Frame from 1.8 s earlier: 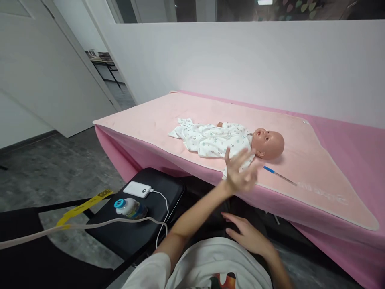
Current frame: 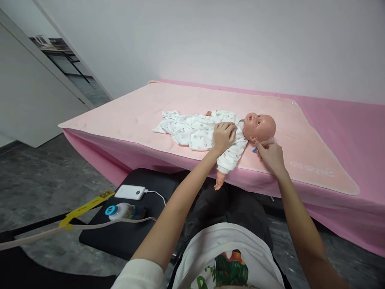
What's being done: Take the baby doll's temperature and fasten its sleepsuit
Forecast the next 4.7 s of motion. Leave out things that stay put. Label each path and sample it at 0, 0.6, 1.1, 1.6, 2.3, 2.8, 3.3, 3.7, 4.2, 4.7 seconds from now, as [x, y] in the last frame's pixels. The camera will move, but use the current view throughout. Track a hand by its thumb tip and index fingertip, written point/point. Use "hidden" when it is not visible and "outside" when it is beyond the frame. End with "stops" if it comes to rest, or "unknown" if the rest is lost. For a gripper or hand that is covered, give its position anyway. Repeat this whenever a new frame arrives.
thermometer with blue end: [259, 149] [236, 105] [245, 103] [233, 115] [252, 120] [250, 102] [247, 124] [244, 140] [257, 155] [259, 155]
left hand: [233, 130]/[237, 130] [233, 131]/[236, 131] [233, 131]/[236, 130] [234, 131]/[236, 130] [233, 131]/[237, 131] [234, 131]/[237, 131] [234, 131]/[236, 131] [234, 131]/[237, 127] [237, 130]/[238, 126] [236, 130]/[235, 122]
right hand: [255, 141]/[256, 153] [267, 68]/[254, 78] [253, 80]/[240, 104] [229, 108]/[224, 121] [255, 100]/[254, 108] [265, 88]/[257, 90] [234, 121]/[239, 137] [247, 139]/[243, 146] [260, 163]/[254, 155] [239, 128]/[230, 119]

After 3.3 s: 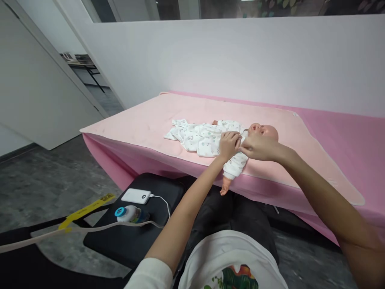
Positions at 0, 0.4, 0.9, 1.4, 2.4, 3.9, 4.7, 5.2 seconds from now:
thermometer with blue end: [252, 132] [249, 146] [261, 161] [263, 162] [266, 163] stops
left hand: [239, 138]/[241, 138] [238, 138]/[242, 135] [242, 137]/[242, 134] [241, 137]/[240, 130] [239, 134]/[239, 133] stops
right hand: [241, 129]/[245, 143] [252, 145]/[248, 152] [264, 170]/[258, 162] [244, 136]/[236, 127] [240, 134]/[238, 125] [238, 135]/[234, 129] stops

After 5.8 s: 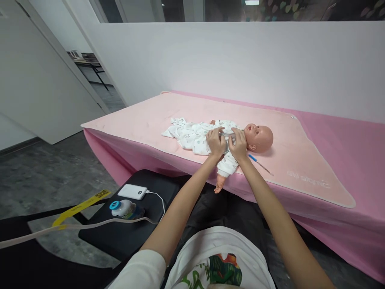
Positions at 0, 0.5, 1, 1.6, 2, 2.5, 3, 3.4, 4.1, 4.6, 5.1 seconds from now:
left hand: [220, 136]/[224, 129] [220, 135]/[225, 129] [219, 134]/[222, 134] [221, 135]/[224, 133] [221, 135]/[223, 133] [221, 134]/[222, 131] [207, 137]/[211, 136] [207, 138]/[209, 138] [210, 138]/[212, 137] [211, 134]/[212, 135] [211, 135]/[209, 133]
right hand: [232, 136]/[230, 129] [230, 135]/[227, 135] [231, 135]/[228, 135] [230, 134]/[227, 135] [231, 135]/[228, 135] stops

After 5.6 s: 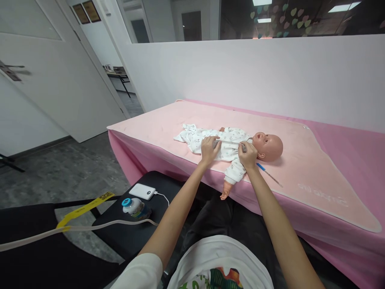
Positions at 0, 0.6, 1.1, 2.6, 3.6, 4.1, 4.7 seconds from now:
left hand: [219, 141]/[219, 140] [214, 141]/[217, 139] [237, 139]/[239, 134] [240, 126]/[240, 122] unknown
right hand: [241, 144]/[238, 145] [248, 144]/[243, 141] [276, 174]/[275, 174] unknown

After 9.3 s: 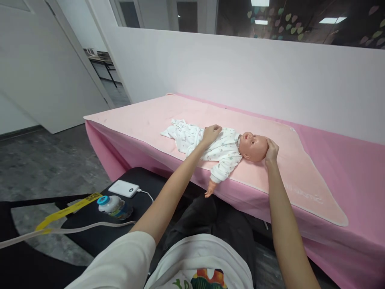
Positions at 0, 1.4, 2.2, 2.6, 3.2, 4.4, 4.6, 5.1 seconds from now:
thermometer with blue end: hidden hidden [229, 121] [263, 172] stops
left hand: [220, 129]/[222, 131] [226, 128]/[225, 134] [229, 132]/[231, 131] [232, 139]/[234, 138] [222, 138]/[230, 137] [227, 141]/[230, 140] stops
right hand: [266, 140]/[260, 140] [229, 132]/[226, 134] [255, 123]/[251, 124] [279, 174]/[273, 173] [229, 143]/[227, 139] [232, 142]/[228, 138] [232, 142]/[228, 138] [234, 141]/[231, 139]

